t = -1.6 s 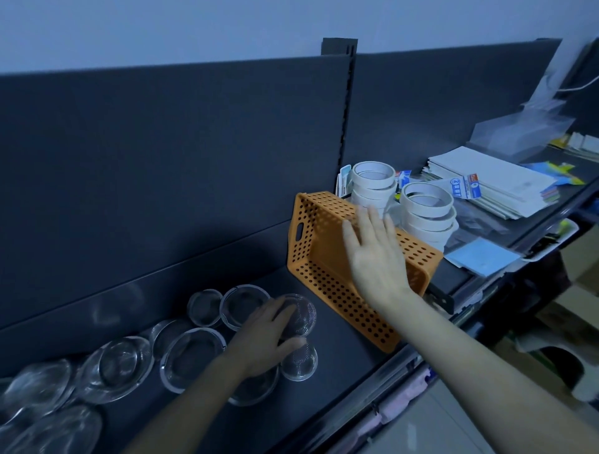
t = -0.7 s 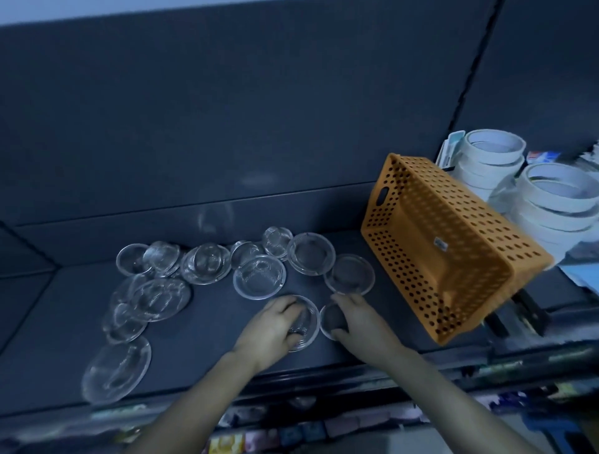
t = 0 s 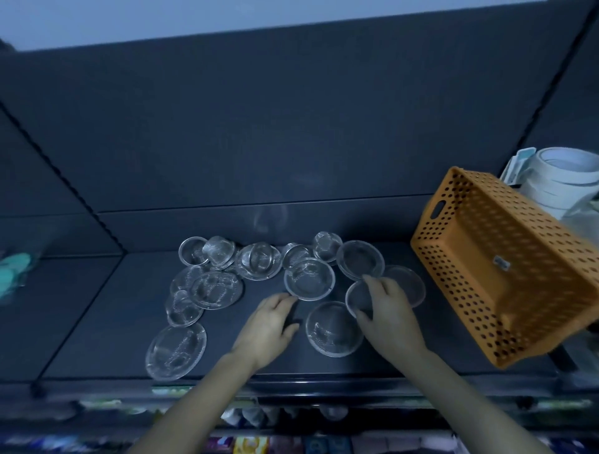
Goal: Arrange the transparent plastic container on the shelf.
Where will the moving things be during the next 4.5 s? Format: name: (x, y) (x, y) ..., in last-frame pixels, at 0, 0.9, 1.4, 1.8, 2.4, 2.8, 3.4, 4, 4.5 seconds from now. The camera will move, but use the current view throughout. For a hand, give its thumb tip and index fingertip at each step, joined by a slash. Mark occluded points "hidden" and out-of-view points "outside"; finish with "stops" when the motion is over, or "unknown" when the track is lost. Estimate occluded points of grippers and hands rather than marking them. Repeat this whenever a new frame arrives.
large clear round dish: (176, 351) (176, 351) (177, 349) (156, 339) (121, 345) (118, 340) stops
large clear round dish: (216, 289) (216, 289) (219, 287) (222, 283) (212, 323) (196, 327) (200, 342) stops
clear round dish: (188, 283) (188, 283) (188, 283) (188, 283) (188, 283) (188, 283) (195, 282) (220, 294) (220, 294)
small clear cup: (184, 308) (184, 308) (184, 308) (184, 308) (184, 308) (150, 300) (150, 298) (196, 292) (264, 314)
small clear cup: (363, 299) (261, 316) (306, 314) stops
left hand: (298, 320)/(296, 289) (181, 309)/(178, 281) (168, 370)/(188, 323) (150, 350)/(164, 309) (134, 338)/(124, 314) (145, 305)/(140, 276) (147, 300)/(143, 272) (193, 294)/(191, 263) (260, 318)/(265, 287)
right hand: (358, 310)/(364, 274) (250, 318)/(250, 290) (223, 303)/(225, 303) (229, 284)/(228, 292) (223, 303)/(218, 306) (189, 313)/(195, 305) (191, 295)/(180, 279) (255, 304)/(255, 283) (292, 289)/(294, 291)

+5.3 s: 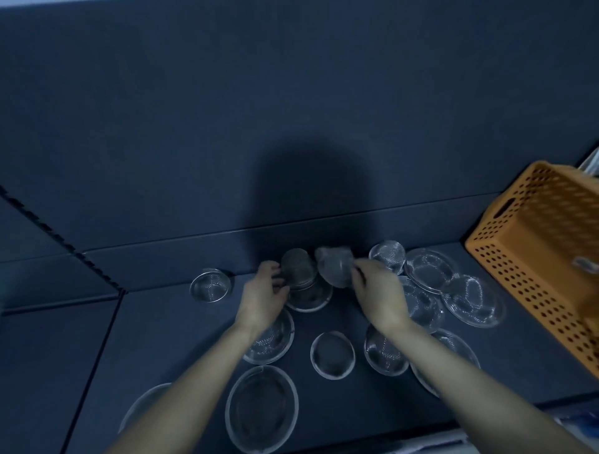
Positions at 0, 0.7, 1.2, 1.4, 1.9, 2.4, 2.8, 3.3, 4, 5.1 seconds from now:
clear round strainer-like dish: (309, 294) (322, 295) (302, 283) (278, 293) (173, 341) (151, 355) (143, 359) stops
clear round strainer-like dish: (337, 266) (367, 257) (364, 254) (342, 259) (231, 326) (209, 345) stops
clear round shallow bowl: (418, 306) (418, 306) (418, 306) (418, 306) (418, 306) (418, 306) (418, 306) (418, 304) (482, 269) (418, 261)
clear round shallow bowl: (431, 270) (431, 270) (431, 270) (431, 270) (431, 270) (431, 270) (431, 270) (431, 270) (428, 268) (366, 257)
left hand: (283, 289)/(279, 268) (334, 293)/(305, 249) (316, 280)/(291, 262) (288, 298)/(266, 270) (171, 352)/(154, 318) (161, 347)/(146, 321) (232, 311)/(228, 287) (320, 314)/(318, 303) (425, 284)/(431, 283) (355, 255)/(363, 258)
right hand: (357, 269)/(356, 273) (391, 259)/(385, 266) (388, 249)/(383, 255) (365, 253)/(358, 259) (245, 321)/(239, 322) (238, 327)/(234, 318) (319, 313)/(311, 305) (421, 334)/(406, 325) (508, 274)/(499, 272) (439, 261)/(429, 257)

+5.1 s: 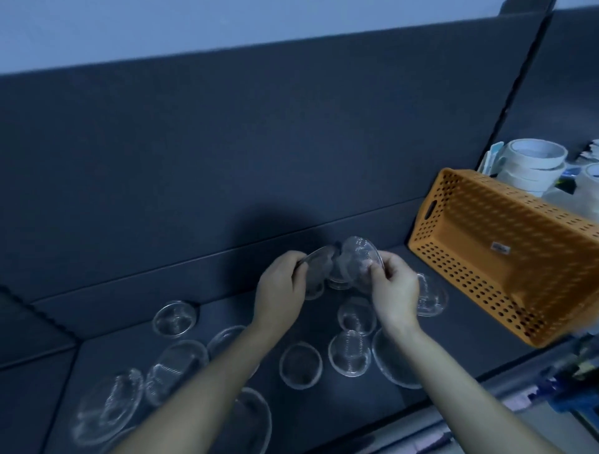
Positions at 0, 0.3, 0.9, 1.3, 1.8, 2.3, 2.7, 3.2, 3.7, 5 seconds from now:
large clear round dish: (402, 356) (402, 356) (402, 356) (402, 356) (402, 356) (402, 356) (402, 356) (399, 356) (412, 329) (434, 298)
clear round shallow bowl: (361, 264) (284, 278) (257, 295) (273, 294) (203, 324) (183, 329) stops
clear round shallow bowl: (317, 268) (227, 280) (145, 325) (208, 311) (128, 343) (122, 350) (118, 354) stops
clear round shallow bowl: (427, 295) (427, 295) (427, 295) (427, 295) (427, 295) (427, 295) (427, 295) (427, 295) (427, 295) (396, 263)
small clear rimmed cup: (174, 318) (174, 318) (174, 318) (238, 298) (242, 299) stops
left hand: (302, 265)/(309, 267) (203, 282)/(210, 280) (122, 324)/(127, 326) (184, 308)/(192, 307) (90, 347)/(94, 336) (91, 361)/(81, 338) (168, 352)/(167, 328) (285, 372)/(288, 329) (342, 339)/(339, 305) (401, 275)/(397, 239)
right hand: (374, 260)/(366, 257) (293, 275)/(281, 273) (262, 292)/(246, 291) (279, 290)/(265, 289) (203, 315)/(195, 305) (188, 336)/(187, 315) (234, 341)/(227, 331) (378, 352)/(372, 345) (399, 330)/(407, 300) (428, 299)/(440, 270)

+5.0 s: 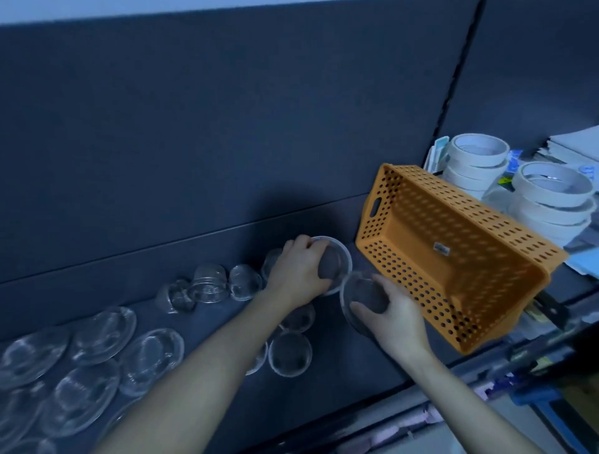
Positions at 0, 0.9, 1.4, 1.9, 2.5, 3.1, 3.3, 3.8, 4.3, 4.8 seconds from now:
large clear round dish: (366, 301) (169, 312) (208, 294) (254, 277) (196, 321) (172, 344) (144, 387) (148, 381) (162, 372) (173, 372)
clear round strainer-like dish: (14, 417) (14, 417) (14, 417) (14, 417) (14, 417) (14, 417) (14, 417) outside outside outside
clear round shallow bowl: (327, 265) (94, 336) (82, 336) (139, 317) (162, 313) (157, 314) stops
left hand: (329, 278)/(329, 239) (96, 350)/(80, 308) (84, 352)/(66, 311) (138, 330)/(129, 292) (161, 318)/(153, 292) (77, 375)/(84, 358) (53, 405)/(61, 390) (1, 431)/(11, 420) (3, 378)/(1, 350) (15, 372)/(11, 338)
right hand: (352, 304)/(370, 272) (147, 333)/(151, 289) (186, 302)/(183, 283) (240, 289)/(228, 268) (176, 332)/(186, 299) (147, 365)/(153, 321) (115, 422)/(117, 371) (107, 410)/(117, 360) (107, 387)/(125, 359) (76, 355)/(88, 315)

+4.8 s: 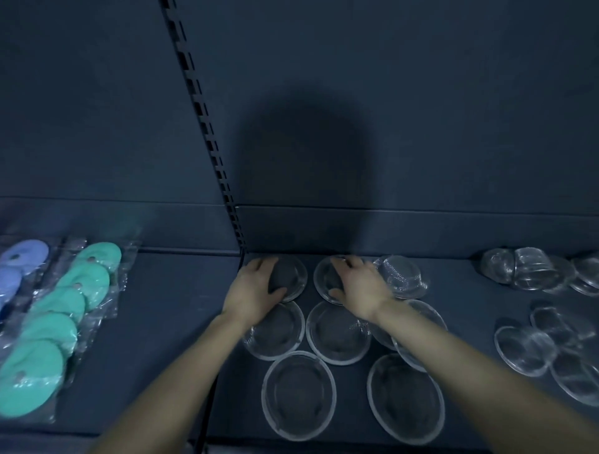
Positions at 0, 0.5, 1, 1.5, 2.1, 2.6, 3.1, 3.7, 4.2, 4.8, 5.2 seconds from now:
large clear round dish: (419, 334) (419, 334) (419, 334) (419, 334) (419, 334) (419, 334) (449, 356) (446, 354) (450, 354) (443, 327) (406, 320)
clear round strainer-like dish: (339, 331) (339, 331) (339, 331) (339, 331) (347, 348) (346, 348) (349, 348) (343, 326) (341, 329) (342, 331) (337, 329)
clear round shallow bowl: (401, 277) (401, 277) (398, 273) (413, 276) (395, 279) stops
left hand: (284, 286)/(276, 254) (285, 284)/(277, 253) (295, 281)/(292, 261) (333, 300)/(331, 287) (349, 361)/(345, 309) (349, 362)/(343, 309) (357, 368)/(348, 310) (347, 341)/(338, 292) (345, 341)/(339, 297) (329, 331)/(319, 294) (288, 343)/(278, 302)
right hand: (330, 290)/(333, 255) (327, 286)/(332, 258) (377, 275)/(383, 253) (406, 283)/(406, 260) (387, 286)/(382, 260) (387, 313)/(387, 308) (426, 335)/(414, 329) (415, 328)/(408, 298) (439, 358)/(437, 320) (445, 336)/(422, 311) (401, 329)/(389, 297)

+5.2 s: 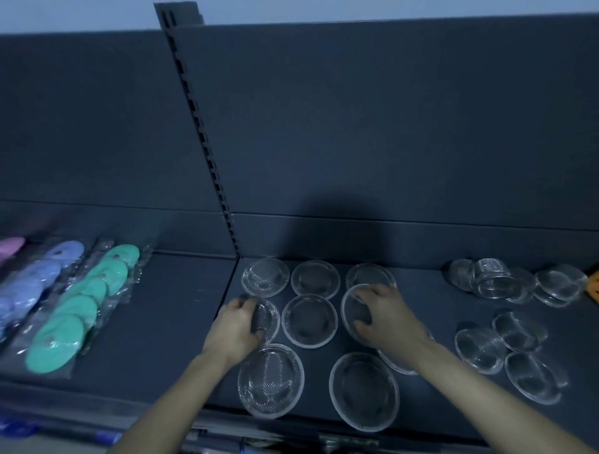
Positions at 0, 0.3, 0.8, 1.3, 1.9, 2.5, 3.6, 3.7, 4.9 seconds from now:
large clear round dish: (271, 380) (271, 380) (271, 380) (274, 379) (239, 366) stops
large clear round dish: (364, 391) (364, 391) (364, 391) (364, 391) (364, 391) (364, 391) (366, 391) (366, 392) (377, 325)
clear round dish: (405, 347) (405, 347) (405, 347) (405, 347) (405, 347) (405, 347) (402, 341) (403, 340) (435, 310)
large clear round dish: (368, 315) (366, 316) (363, 310) (328, 319) (300, 361) (302, 371) (298, 367) stops
left hand: (264, 329)/(259, 295) (261, 324)/(256, 290) (264, 319)/(259, 289) (281, 396)/(291, 346) (245, 380)/(257, 333) (242, 379)/(256, 331) (358, 400)/(367, 351) (366, 407)/(379, 356) (384, 336)/(383, 298)
right hand: (360, 319)/(353, 293) (356, 318)/(351, 292) (355, 319)/(349, 291) (320, 328)/(320, 291) (287, 372)/(285, 331) (286, 382)/(285, 343) (396, 350)/(397, 314) (399, 350)/(399, 313) (428, 325)/(432, 290)

